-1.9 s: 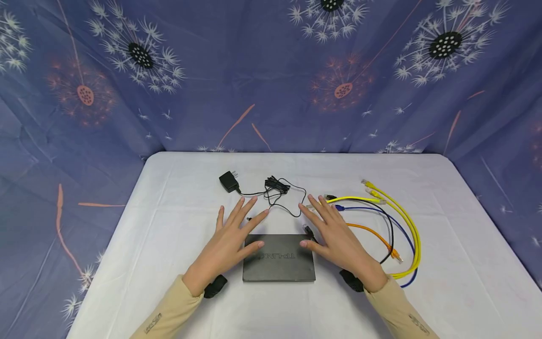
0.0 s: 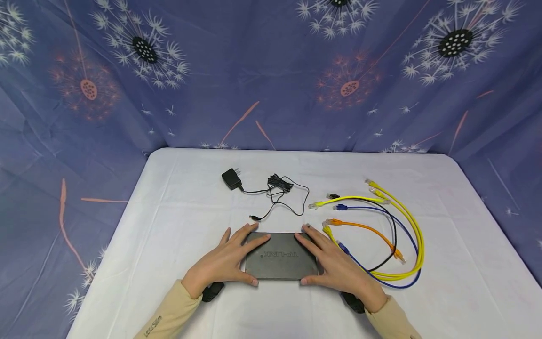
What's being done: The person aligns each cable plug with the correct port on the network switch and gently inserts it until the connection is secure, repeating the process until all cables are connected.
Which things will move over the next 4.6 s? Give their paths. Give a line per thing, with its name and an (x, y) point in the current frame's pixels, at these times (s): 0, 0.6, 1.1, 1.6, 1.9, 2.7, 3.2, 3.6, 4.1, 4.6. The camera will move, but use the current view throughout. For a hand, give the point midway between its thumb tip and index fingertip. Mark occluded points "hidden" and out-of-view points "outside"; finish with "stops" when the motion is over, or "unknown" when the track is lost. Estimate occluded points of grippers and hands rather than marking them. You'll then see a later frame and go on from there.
dark gray network switch: (282, 256) (281, 257) (284, 247) (291, 227) (294, 220) (293, 214) (290, 215) (289, 220) (289, 226) (287, 226)
left hand: (268, 261) (268, 260) (269, 247) (273, 229) (276, 221) (274, 211) (271, 208) (267, 204) (267, 200) (268, 195)
right hand: (304, 259) (302, 260) (306, 251) (313, 235) (317, 229) (316, 226) (320, 226) (323, 228) (323, 236) (319, 244)

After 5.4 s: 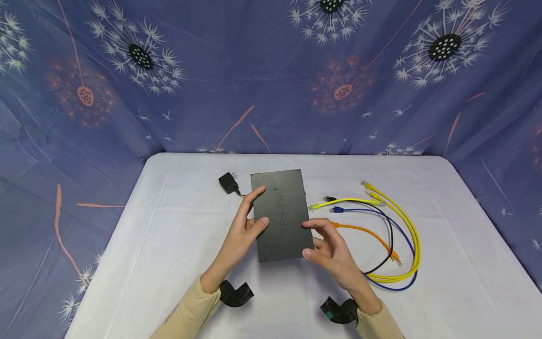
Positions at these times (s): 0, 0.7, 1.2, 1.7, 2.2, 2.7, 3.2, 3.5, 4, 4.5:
dark gray network switch: (282, 215) (275, 218) (270, 219) (264, 220) (250, 218) (237, 220) (229, 223) (225, 226) (225, 227) (231, 229)
black power adapter with cord: (229, 184) (229, 184) (229, 184) (229, 184) (229, 184) (229, 184) (229, 184) (229, 184) (274, 187) (275, 187)
left hand: (270, 202) (266, 202) (267, 204) (261, 205) (246, 205) (232, 208) (223, 212) (221, 214) (220, 216) (226, 218)
right hand: (309, 240) (301, 237) (295, 238) (291, 237) (299, 223) (293, 221) (284, 222) (279, 221) (272, 220) (281, 215)

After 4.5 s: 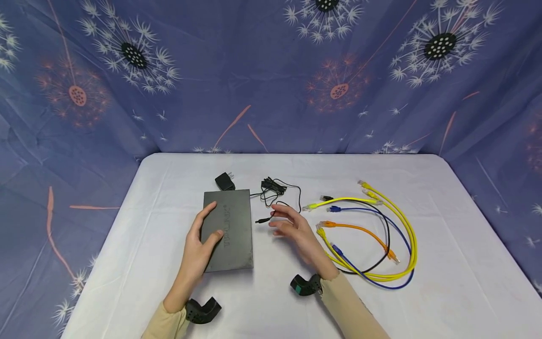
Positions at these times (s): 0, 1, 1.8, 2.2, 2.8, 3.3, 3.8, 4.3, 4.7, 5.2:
dark gray network switch: (228, 230) (240, 235) (246, 238) (250, 241) (254, 242) (255, 244) (257, 245) (255, 244) stops
left hand: (222, 218) (236, 222) (243, 224) (246, 225) (250, 227) (254, 228) stops
right hand: (278, 215) (297, 218) (299, 211) (297, 208) (296, 208) (297, 208) (296, 210) stops

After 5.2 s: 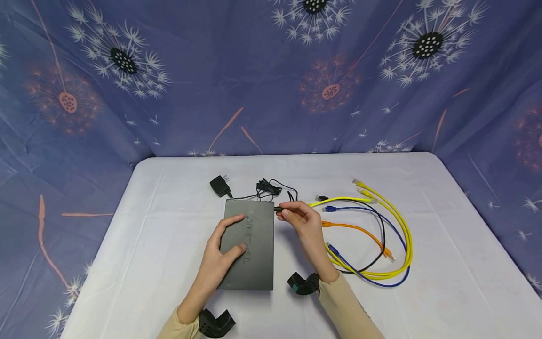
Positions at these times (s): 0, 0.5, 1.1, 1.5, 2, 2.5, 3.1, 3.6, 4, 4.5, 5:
right hand: (286, 209) (295, 207) (314, 206) (322, 207) (324, 219) (323, 228) (325, 230) (330, 224) (330, 224) (323, 229) (317, 233)

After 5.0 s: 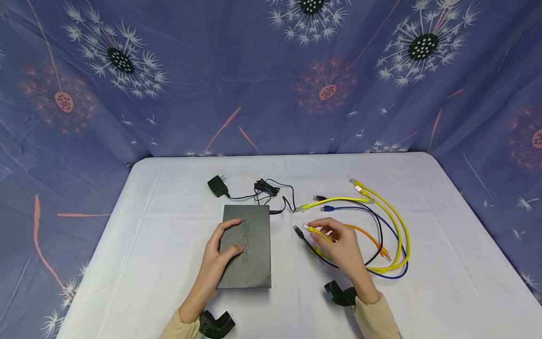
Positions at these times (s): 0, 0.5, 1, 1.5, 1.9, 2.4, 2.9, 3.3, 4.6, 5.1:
dark gray network switch: (246, 246) (247, 247) (248, 248) (250, 247) (252, 247) (252, 247) (254, 249) stops
yellow ethernet cable: (408, 241) (406, 239) (403, 236) stops
left hand: (246, 234) (247, 235) (249, 235) (251, 235) (252, 235) (253, 235) stops
right hand: (315, 232) (309, 227) (303, 221) (297, 221) (293, 221) (290, 222) stops

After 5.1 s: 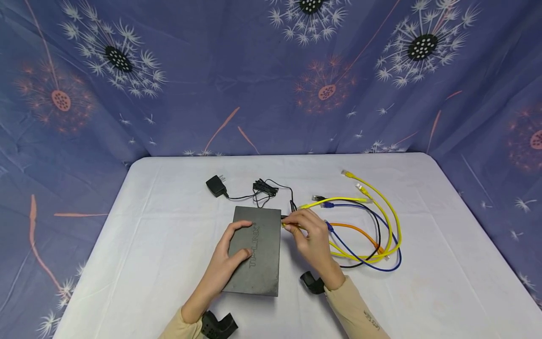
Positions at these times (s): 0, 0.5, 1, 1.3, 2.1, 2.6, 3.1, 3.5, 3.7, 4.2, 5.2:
right hand: (287, 224) (287, 225) (294, 221) (301, 221) (318, 223) (328, 224) (333, 226) stops

